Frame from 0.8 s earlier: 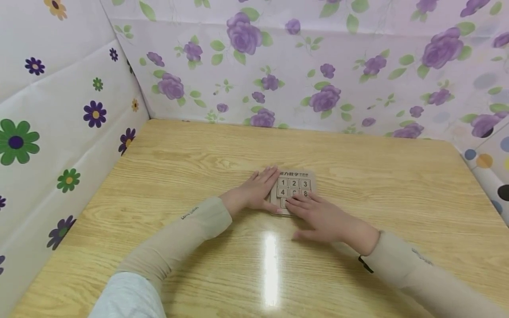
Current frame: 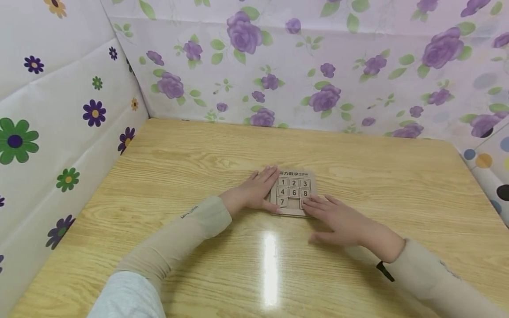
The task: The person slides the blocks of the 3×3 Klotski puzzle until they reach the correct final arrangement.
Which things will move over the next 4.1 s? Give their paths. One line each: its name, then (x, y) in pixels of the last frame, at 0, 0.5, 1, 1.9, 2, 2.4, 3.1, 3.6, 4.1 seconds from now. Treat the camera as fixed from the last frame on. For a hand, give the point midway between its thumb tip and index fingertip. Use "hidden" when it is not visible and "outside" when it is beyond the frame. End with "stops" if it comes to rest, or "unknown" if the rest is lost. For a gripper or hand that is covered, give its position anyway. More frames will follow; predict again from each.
wooden number 5 tile: (305, 203) (295, 203) (294, 203) (294, 203) (294, 203) (294, 203) (294, 203) (294, 194) (294, 192)
wooden number 8 tile: (305, 193) (305, 193) (306, 194) (306, 204) (306, 204) (306, 204) hidden hidden hidden
wooden number 6 tile: (294, 193) (294, 193) (294, 193) (294, 193) (295, 192) (301, 193) (306, 192) stops
right hand: (301, 218) (293, 219) (301, 207) (298, 210) (294, 208) (295, 206) (297, 219) (293, 212) unknown

